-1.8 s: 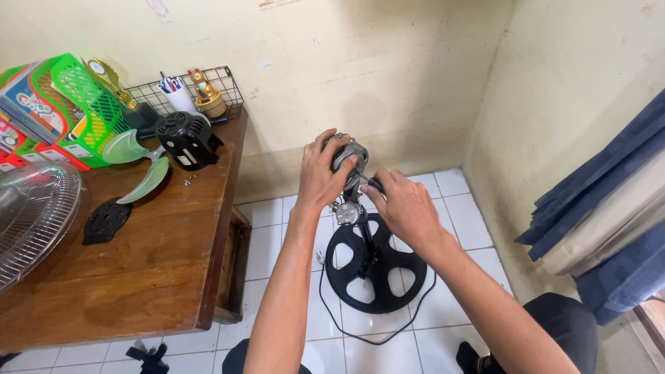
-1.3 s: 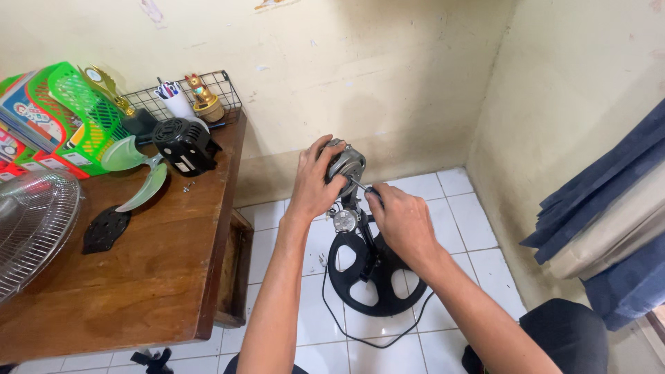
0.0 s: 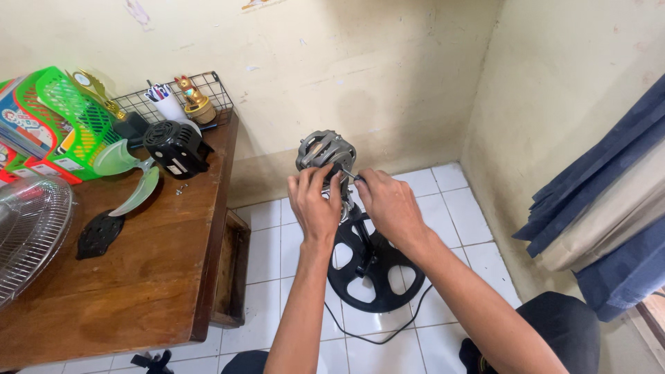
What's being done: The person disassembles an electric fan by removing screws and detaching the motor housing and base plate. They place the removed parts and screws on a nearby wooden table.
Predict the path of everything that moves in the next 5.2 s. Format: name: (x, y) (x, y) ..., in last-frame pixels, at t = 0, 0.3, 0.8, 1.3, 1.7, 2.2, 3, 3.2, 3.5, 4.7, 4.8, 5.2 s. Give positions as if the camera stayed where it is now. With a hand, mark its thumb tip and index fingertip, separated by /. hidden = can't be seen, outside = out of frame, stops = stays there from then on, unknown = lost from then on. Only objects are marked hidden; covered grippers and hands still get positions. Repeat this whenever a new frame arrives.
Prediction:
black-handled screwdriver: (359, 179) (357, 186) (359, 209) (355, 242) (350, 241) (354, 239) (355, 240) (354, 240) (348, 244) (356, 245) stops
small black fan capacitor: (335, 169) (335, 173) (331, 196) (328, 225) (328, 223) (328, 221) (331, 213) (332, 211) (328, 212) (331, 216) stops
left hand: (337, 176)/(331, 167) (336, 176)/(329, 171) (335, 200)/(330, 194) (330, 231)/(326, 226) (328, 229)/(324, 225) (329, 225)/(326, 219) (333, 217)/(328, 202) (331, 217)/(329, 204) (328, 218)/(329, 205) (328, 224)/(337, 229) (331, 227)/(338, 227) (339, 226)/(340, 225)
right hand: (358, 183)/(363, 179) (357, 193)/(359, 180) (359, 220)/(358, 204) (350, 251)/(353, 231) (352, 253)/(342, 225) (357, 253)/(344, 221) (353, 250)/(349, 213) (350, 251)/(349, 214) (343, 249)/(341, 213) (352, 252)/(343, 223) stops

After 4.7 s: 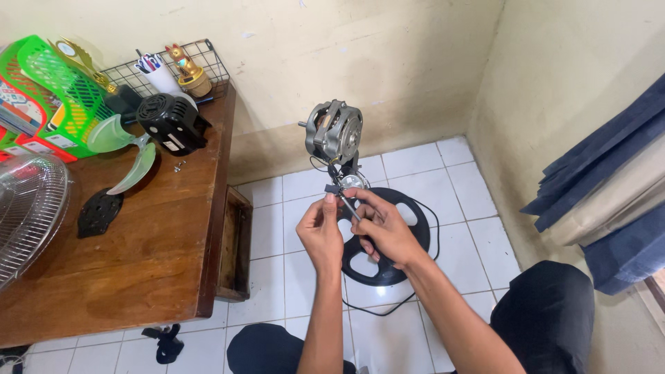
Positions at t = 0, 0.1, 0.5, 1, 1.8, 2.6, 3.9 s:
black-handled screwdriver: (359, 219) (359, 219) (359, 222) (359, 218) (388, 205) (423, 244) (400, 279)
small black fan capacitor: (332, 189) (334, 190) (337, 188) (337, 184) (369, 172) (359, 191) (359, 191)
small metal screw: hidden hidden hidden hidden (338, 207) (348, 231) (378, 267)
left hand: (330, 198)/(339, 203) (333, 200)/(340, 201) (341, 200)/(342, 198) (338, 194)/(345, 196) (338, 200)/(333, 206) (341, 231)/(342, 222) (377, 271)/(372, 265)
right hand: (355, 226)/(345, 196) (355, 226)/(345, 195) (356, 230)/(347, 197) (351, 222)/(347, 193) (377, 187)/(375, 171) (414, 223)/(404, 222) (385, 262)/(382, 273)

